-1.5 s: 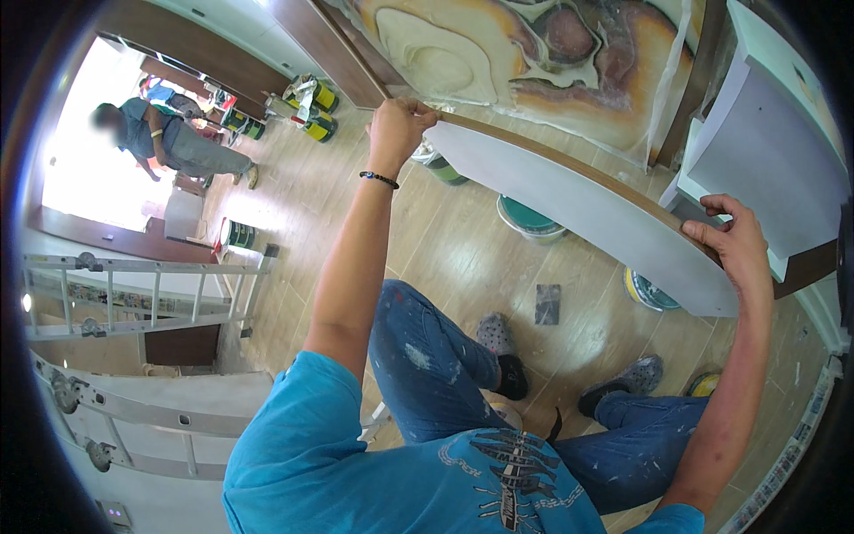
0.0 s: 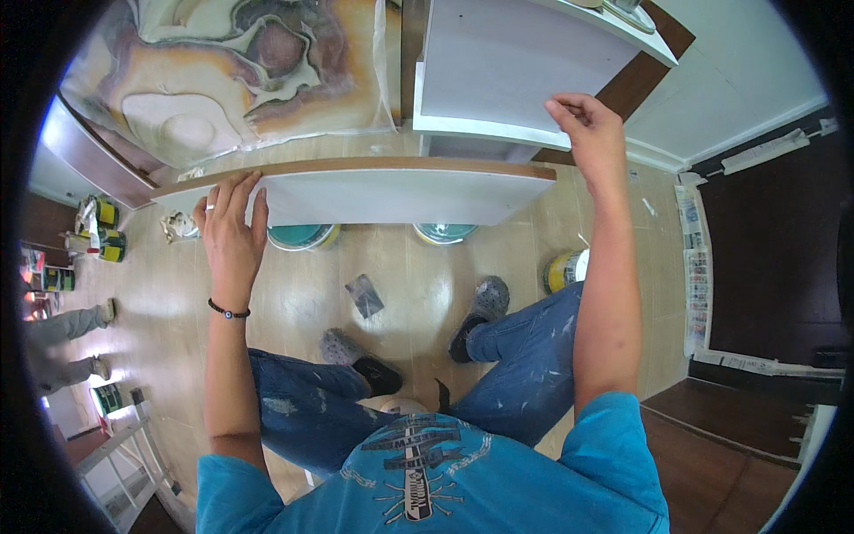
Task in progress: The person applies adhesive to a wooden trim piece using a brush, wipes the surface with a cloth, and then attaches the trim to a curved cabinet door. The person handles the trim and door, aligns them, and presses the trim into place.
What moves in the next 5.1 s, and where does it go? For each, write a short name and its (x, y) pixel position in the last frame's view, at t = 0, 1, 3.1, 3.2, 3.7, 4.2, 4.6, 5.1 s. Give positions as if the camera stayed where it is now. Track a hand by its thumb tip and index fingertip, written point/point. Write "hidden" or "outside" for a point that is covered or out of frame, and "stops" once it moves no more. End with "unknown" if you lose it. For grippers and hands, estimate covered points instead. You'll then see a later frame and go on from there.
brown wooden panel with white back: (367, 191) (361, 194) (364, 192) (360, 192) (329, 202) (337, 193) (351, 179) (344, 191)
left hand: (257, 195)/(255, 171) (269, 179)/(265, 159) (269, 189)/(264, 166) (268, 189)/(264, 166) (274, 190)/(270, 169) (281, 192)/(275, 170) (160, 213)/(177, 207) (189, 209)/(212, 219)
right hand: (544, 106)/(551, 100) (539, 166)/(564, 158) (514, 197)/(500, 205) (514, 197)/(500, 204) (533, 197)/(547, 204) (530, 172)/(557, 171) (555, 179)/(558, 176) (581, 197)/(567, 187)

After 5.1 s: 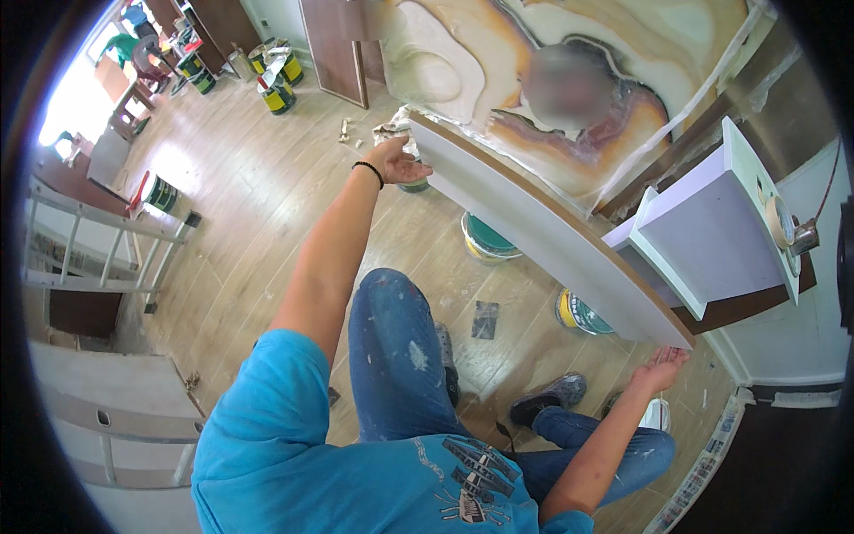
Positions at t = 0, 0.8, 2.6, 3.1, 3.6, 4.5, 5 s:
brown wooden panel with white back: (554, 238) (495, 287) (649, 111) (572, 73) (559, 104) (555, 95) (587, 102)
left hand: (406, 137)/(411, 160) (394, 183)/(402, 183) unknown
right hand: (687, 356)/(680, 344) (623, 363)/(617, 363) (596, 195)/(581, 197) (567, 172)/(546, 166) (563, 175)/(536, 169) (562, 180)/(544, 172) (573, 183)/(564, 173)

